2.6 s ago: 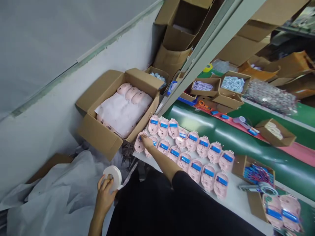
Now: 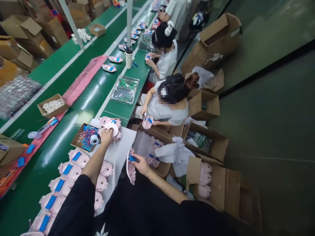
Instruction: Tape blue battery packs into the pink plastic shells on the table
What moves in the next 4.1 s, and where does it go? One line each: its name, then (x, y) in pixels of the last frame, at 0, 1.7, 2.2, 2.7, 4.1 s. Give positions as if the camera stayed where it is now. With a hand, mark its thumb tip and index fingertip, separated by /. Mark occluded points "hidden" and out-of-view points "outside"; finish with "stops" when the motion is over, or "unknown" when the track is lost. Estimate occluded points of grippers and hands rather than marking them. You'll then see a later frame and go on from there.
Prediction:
white tape roll: (112, 130) (114, 138) stops
pink shell with blue battery: (131, 166) outside (107, 194) (66, 152) (66, 152)
pink shell with blue battery: (105, 168) (105, 168) (105, 168) (105, 168) (43, 176)
pink shell with blue battery: (100, 183) (100, 183) (99, 184) (98, 186) (29, 191)
left hand: (114, 137)/(114, 131) outside (77, 225)/(90, 210) (106, 188)/(108, 191) (44, 190)/(45, 192)
right hand: (131, 163)/(129, 155) outside (93, 221)/(96, 220) (63, 160)/(68, 163) (52, 176)/(56, 179)

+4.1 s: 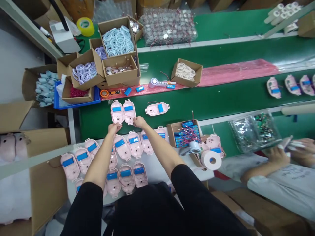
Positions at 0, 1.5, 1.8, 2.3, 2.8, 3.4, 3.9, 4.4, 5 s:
pink shell with blue battery: (135, 145) (135, 145) (126, 145) (106, 121) stops
pink shell with blue battery: (123, 148) (123, 148) (109, 150) (95, 125) stops
pink shell with blue battery: (162, 136) (162, 136) (162, 136) (162, 136) (158, 139) (98, 126) (99, 120) (100, 119) (100, 118)
pink shell with blue battery: (147, 142) (147, 142) (147, 142) (147, 142) (145, 141) (85, 130) (89, 126) (87, 125) (90, 123)
left hand: (120, 122)/(120, 124) (127, 158)/(126, 162) (114, 161)/(114, 163) (102, 133)/(104, 135) (146, 154)/(144, 158) (86, 139)/(87, 141) (86, 131)/(86, 133) (86, 133)/(85, 134) (65, 192)/(72, 189)
right hand: (132, 119)/(134, 125) (135, 158)/(140, 164) (129, 155)/(134, 162) (112, 132)/(113, 138) (162, 149)/(161, 153) (101, 134)/(105, 140) (97, 128)/(96, 135) unknown

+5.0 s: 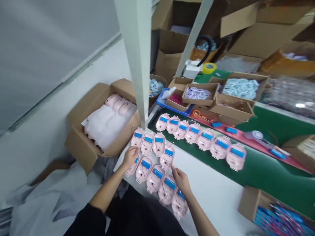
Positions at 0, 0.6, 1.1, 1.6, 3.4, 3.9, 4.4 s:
empty pink shell: hidden hidden hidden (176, 187) (231, 191) stops
empty pink shell: hidden hidden (112, 107) (133, 157) (213, 179) stops
empty pink shell: hidden hidden hidden hidden (114, 98) (112, 109) (186, 176)
empty pink shell: hidden hidden hidden hidden hidden (109, 103) (164, 160)
left hand: (138, 148)/(139, 150) (115, 110)/(117, 106) (98, 105)/(101, 103) (141, 151)/(142, 145) (111, 102)/(110, 98) (102, 110)/(102, 107) (158, 158)/(160, 156)
right hand: (171, 167)/(174, 177) (117, 117)/(119, 115) (120, 108)/(120, 110) (191, 188)/(190, 187) unknown

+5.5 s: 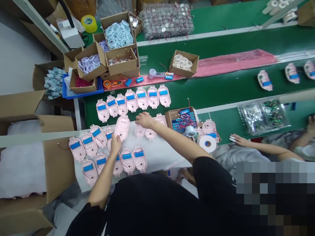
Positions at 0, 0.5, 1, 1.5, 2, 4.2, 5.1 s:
pink shell with blue battery: (98, 136) (98, 136) (98, 135) (89, 115) (100, 114) stops
pink shell with blue battery: (110, 138) (110, 138) (111, 140) (113, 145) (104, 141) stops
empty pink shell: (122, 128) (127, 134) stops
empty pink shell: hidden hidden hidden hidden hidden (32, 181) (169, 148)
left hand: (117, 135)/(115, 133) (127, 146)/(122, 140) (105, 147)/(107, 142) (92, 123)/(96, 119) (80, 166)/(79, 161) (34, 186)/(36, 184) (121, 143)/(116, 137)
right hand: (140, 123)/(138, 125) (135, 134)/(132, 132) (115, 145)/(118, 150) (119, 148)/(121, 155) (110, 148)/(114, 153) (118, 147)/(115, 145) (174, 154)/(171, 156)

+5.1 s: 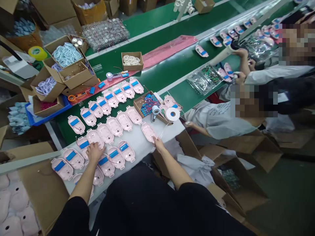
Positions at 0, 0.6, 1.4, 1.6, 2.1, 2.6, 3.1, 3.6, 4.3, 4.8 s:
pink shell with blue battery: (85, 147) (85, 147) (85, 147) (85, 147) (85, 147) (85, 147) (88, 150) (76, 161) stops
pink shell with blue battery: (74, 159) (74, 159) (74, 159) (74, 159) (74, 161) (79, 127) (85, 123) stops
empty pink shell: (95, 139) (94, 146) (97, 144) (95, 144) (95, 144) (95, 144) (95, 144) (95, 144) (95, 144) (97, 141)
empty pink shell: hidden hidden outside outside (21, 233) (27, 226) (14, 231) (52, 194) (85, 148) (88, 146)
left hand: (104, 146)/(98, 143) (78, 156)/(82, 156) (32, 217)/(31, 210) (38, 221)/(26, 219) (41, 208)/(30, 207) (37, 214)/(31, 211) (16, 229)/(13, 224) (33, 206)/(34, 195) (88, 156)/(91, 159) (91, 154)/(88, 149)
right hand: (152, 135)/(152, 138) (127, 147)/(126, 150) (101, 150)/(102, 156) (91, 165)/(96, 166) (79, 166)/(83, 168) (73, 134)/(75, 140) (85, 160)/(85, 154) (58, 195)/(64, 189) (77, 139)/(74, 140) (89, 137)/(87, 133)

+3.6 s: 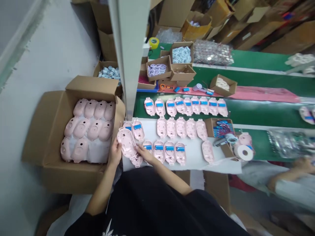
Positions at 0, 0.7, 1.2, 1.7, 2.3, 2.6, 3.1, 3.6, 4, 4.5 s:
pink shell with blue battery: (138, 130) (138, 130) (138, 130) (138, 130) (138, 130) (137, 130) (147, 109) (149, 108) stops
empty pink shell: (127, 142) (151, 126) stops
empty pink shell: (94, 129) (94, 129) (94, 129) (94, 129) (94, 132) (91, 131) (92, 143) (144, 131) (142, 127) (142, 127)
left hand: (121, 142)/(119, 134) (154, 133)/(153, 137) (157, 133)/(154, 127) (165, 136)/(162, 128) (97, 139)/(91, 130) (91, 135)/(87, 131) (85, 143)/(82, 143) (146, 120)/(145, 117) (117, 136)/(116, 133) (86, 134)/(78, 130)
right hand: (134, 147)/(132, 145) (154, 116)/(151, 115) (163, 120)/(162, 116) (183, 134)/(186, 132) (143, 143)/(143, 138) (141, 134)/(141, 135) (152, 110)/(150, 113) (149, 129)/(148, 132) (146, 125)/(149, 128) (141, 148)/(143, 151)

